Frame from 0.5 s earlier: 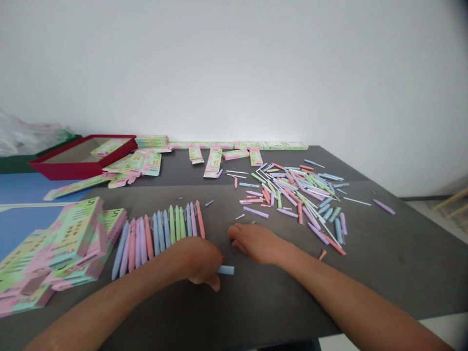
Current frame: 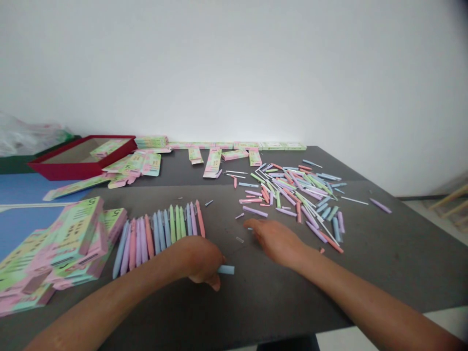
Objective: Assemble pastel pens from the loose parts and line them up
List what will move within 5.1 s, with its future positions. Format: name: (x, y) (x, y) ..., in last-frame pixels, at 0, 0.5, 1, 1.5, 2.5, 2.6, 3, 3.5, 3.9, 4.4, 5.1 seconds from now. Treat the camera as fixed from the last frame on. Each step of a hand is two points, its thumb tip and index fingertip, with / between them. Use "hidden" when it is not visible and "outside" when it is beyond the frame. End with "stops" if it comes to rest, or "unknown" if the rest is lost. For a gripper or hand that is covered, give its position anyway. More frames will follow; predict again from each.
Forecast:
light blue pen barrel: (225, 268) (225, 269) (226, 270) (227, 272) (224, 264) (223, 264) (224, 265) (221, 258) stops
small blue pen plunger: (250, 229) (253, 241) (248, 243) (247, 242) (244, 241) (243, 241) (244, 236) (248, 229) (247, 242) (240, 257) (236, 260)
right hand: (257, 234)/(247, 230) (260, 241)/(259, 242) (256, 244)/(256, 245) (253, 246)/(255, 245) (253, 246)/(234, 237) (252, 246)/(234, 239) (250, 246)/(239, 233) (251, 240)/(243, 225) (248, 241)/(244, 240) (238, 263)/(235, 260) (229, 276)/(224, 252)

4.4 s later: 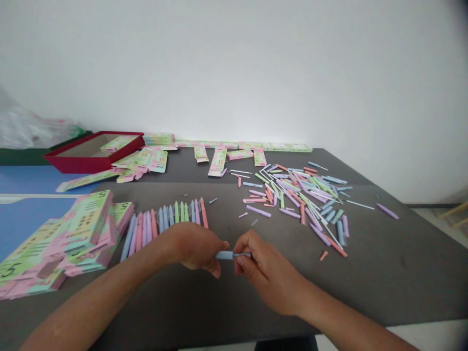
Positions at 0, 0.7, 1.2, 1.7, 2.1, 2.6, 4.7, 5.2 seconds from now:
light blue pen barrel: (223, 255) (222, 255) (222, 256) (222, 248) (210, 235) (231, 235) (233, 248) (258, 218)
left hand: (216, 277)/(222, 258) (216, 277)/(218, 262) (215, 279)/(224, 258) (219, 269)/(219, 251) (222, 247)/(217, 238) (223, 248)/(231, 215) unknown
right hand: (241, 260)/(237, 257) (231, 272)/(227, 248) (238, 262)/(234, 245) (230, 255)/(225, 243) (223, 215)/(221, 220) (244, 218)/(240, 214) (234, 258)/(226, 247) (263, 205)/(264, 195)

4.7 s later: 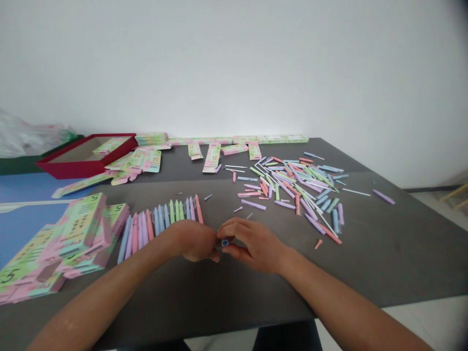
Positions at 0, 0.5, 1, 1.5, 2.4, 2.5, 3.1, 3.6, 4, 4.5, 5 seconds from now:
light blue pen barrel: (224, 243) (250, 211) (258, 202) (259, 200) (254, 197) (234, 215) (240, 209) (228, 212) (224, 216) (243, 199) (242, 209)
right hand: (225, 252)/(217, 242) (254, 198)/(255, 188) (259, 190)/(262, 194) (260, 192)/(260, 193) (252, 197)/(251, 193) (245, 201)/(245, 196) (245, 200)/(243, 202) (239, 210)/(241, 211) (230, 224)/(222, 222) (242, 202)/(239, 201) (239, 213)/(236, 213)

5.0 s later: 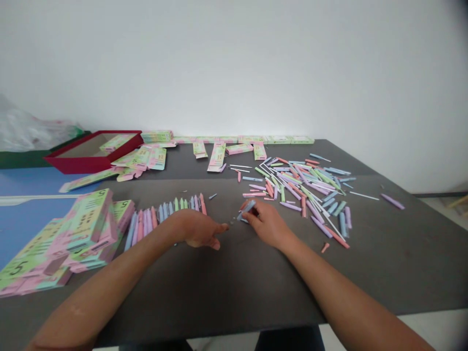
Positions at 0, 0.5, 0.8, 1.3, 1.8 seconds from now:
light blue pen barrel: (246, 210) (235, 224) (227, 227) (213, 231) (212, 229)
left hand: (215, 249)/(226, 228) (209, 234)/(222, 209) (215, 251)/(218, 247) (208, 245)/(225, 214) (204, 245)/(223, 214)
right hand: (243, 214)/(241, 213) (243, 227)/(232, 223) (222, 239)/(217, 239) (252, 217)/(251, 215) (243, 214)/(244, 215)

